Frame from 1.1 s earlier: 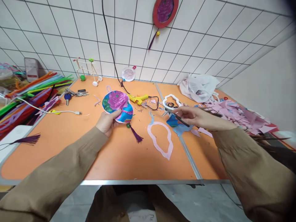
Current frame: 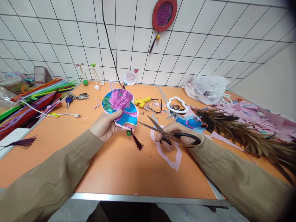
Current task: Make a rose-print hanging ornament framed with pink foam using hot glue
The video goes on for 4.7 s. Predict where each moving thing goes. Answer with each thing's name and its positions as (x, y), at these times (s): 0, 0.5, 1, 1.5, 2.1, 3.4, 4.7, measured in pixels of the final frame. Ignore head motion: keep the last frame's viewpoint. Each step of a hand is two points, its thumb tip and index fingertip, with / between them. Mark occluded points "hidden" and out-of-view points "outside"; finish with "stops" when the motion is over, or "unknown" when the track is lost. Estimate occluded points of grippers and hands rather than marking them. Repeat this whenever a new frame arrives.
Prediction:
rose-print ornament with tassel: (120, 107) (122, 109) (125, 111) (126, 111) (127, 111) (126, 111) (126, 106)
black-handled scissors: (167, 134) (166, 139) (162, 143) (159, 145) (159, 145) (158, 145) (159, 147)
left hand: (125, 111)/(127, 108) (126, 112)/(129, 111) (130, 115)/(133, 113) (132, 117)/(133, 116) (131, 116)/(133, 116) (131, 116)/(134, 115) (133, 113)/(133, 109)
right hand: (184, 141)/(158, 142) (183, 147)/(156, 147) (178, 150)/(153, 149) (168, 155)/(149, 151) (167, 155)/(150, 152) (162, 157)/(152, 153) (170, 157)/(156, 154)

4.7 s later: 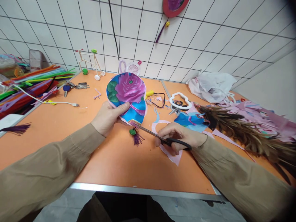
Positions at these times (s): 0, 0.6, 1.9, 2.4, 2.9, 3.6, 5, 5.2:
rose-print ornament with tassel: (128, 96) (131, 99) (133, 102) (132, 102) (128, 99) (132, 105) (140, 106) (140, 105)
black-handled scissors: (164, 139) (160, 140) (160, 140) (159, 140) (165, 123) (177, 114) (201, 116) (201, 116)
left hand: (135, 103)/(135, 100) (139, 107)/(138, 104) (140, 109)/(139, 110) (139, 109)/(138, 110) (135, 105)/(136, 103) (138, 110)/(138, 110) (144, 118)/(141, 122) (146, 121)/(139, 126)
right hand: (173, 150)/(156, 148) (163, 152)/(153, 148) (162, 152)/(153, 149) (161, 152)/(153, 149) (163, 132)/(158, 124) (182, 115)/(178, 111) (145, 96)/(149, 104) (148, 92)/(149, 103)

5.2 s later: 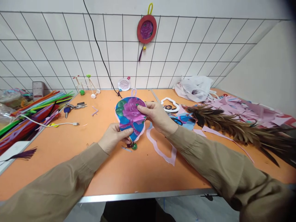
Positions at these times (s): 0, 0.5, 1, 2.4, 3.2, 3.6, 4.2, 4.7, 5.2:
rose-print ornament with tassel: (131, 117) (137, 121) (138, 116) (137, 114) (137, 117) (138, 120) (129, 123) (131, 124) (130, 125)
left hand: (137, 129)/(134, 134) (139, 133)/(130, 140) (135, 125)/(133, 132) (137, 130)/(132, 133) (136, 127)/(133, 135) (139, 133)/(134, 139) (134, 125)/(130, 131) (128, 119)/(129, 129) (130, 121)/(129, 128)
right hand: (135, 106)/(139, 114) (137, 108)/(141, 110) (140, 106)/(148, 108) (140, 103)/(142, 105) (139, 108)/(142, 110) (139, 109)/(143, 112) (140, 107)/(138, 119) (134, 118)/(136, 122) (133, 120)/(135, 125)

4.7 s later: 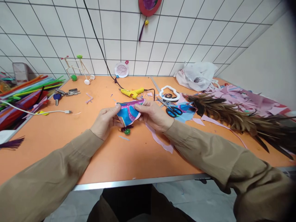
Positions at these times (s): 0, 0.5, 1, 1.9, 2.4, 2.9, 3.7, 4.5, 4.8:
rose-print ornament with tassel: (129, 112) (128, 113) (124, 109) (123, 111) (125, 111) (124, 108) (128, 111) (113, 103) (112, 100)
left hand: (126, 105)/(126, 117) (128, 108)/(126, 116) (120, 103)/(126, 107) (124, 106)/(127, 110) (125, 109)/(122, 116) (126, 114)/(125, 114) (131, 118)/(129, 122) (118, 112)/(115, 110) (116, 110)/(115, 106)
right hand: (132, 105)/(134, 110) (131, 107)/(133, 113) (127, 116)/(130, 120) (127, 117)/(135, 119) (128, 115)/(136, 118) (127, 117)/(136, 119) (134, 102)/(136, 110) (142, 95)/(139, 96) (139, 90)/(133, 89)

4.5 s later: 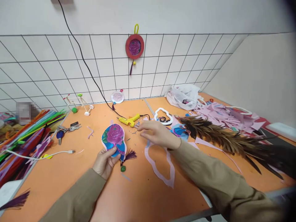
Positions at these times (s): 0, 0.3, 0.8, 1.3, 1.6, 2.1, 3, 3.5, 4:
rose-print ornament with tassel: (114, 139) (113, 137) (106, 133) (111, 123) (110, 122) (110, 121) (114, 121) (114, 123) (115, 124)
yellow hot glue gun: (129, 121) (127, 122) (139, 103) (145, 123) (144, 125) (144, 125) (145, 128) (146, 130) (146, 133)
left hand: (119, 148)/(116, 146) (117, 146)/(116, 144) (110, 138)/(109, 137) (108, 124)/(111, 121) (106, 123)/(111, 119) (105, 123)/(111, 118) (110, 124)/(114, 124) (111, 125)/(115, 124) (110, 127)/(114, 124)
right hand: (139, 131)/(136, 131) (136, 119)/(130, 117) (136, 111)/(133, 107) (141, 128)/(141, 128) (140, 129)/(147, 130) (139, 130)/(147, 131) (143, 130)/(147, 131) (145, 132)/(148, 132) (148, 133)/(148, 134)

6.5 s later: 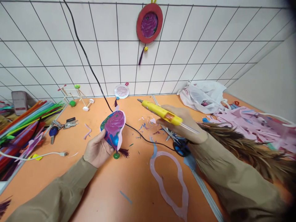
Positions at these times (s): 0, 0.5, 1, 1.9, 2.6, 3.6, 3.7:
rose-print ornament with tassel: (114, 128) (115, 129) (121, 137) (125, 155) (126, 155) (114, 150) (114, 150)
yellow hot glue gun: (161, 113) (138, 119) (146, 127) stops
left hand: (107, 131)/(112, 127) (112, 134)/(116, 130) (124, 143)/(126, 143) (132, 163)/(132, 158) (131, 159)/(130, 158) (115, 155)/(117, 152) (115, 156)/(117, 153)
right hand: (155, 120)/(151, 113) (146, 119)/(140, 114) (136, 142)/(140, 146) (134, 169)/(145, 163) (137, 168)/(147, 168) (133, 161)/(138, 162) (132, 162)/(137, 163)

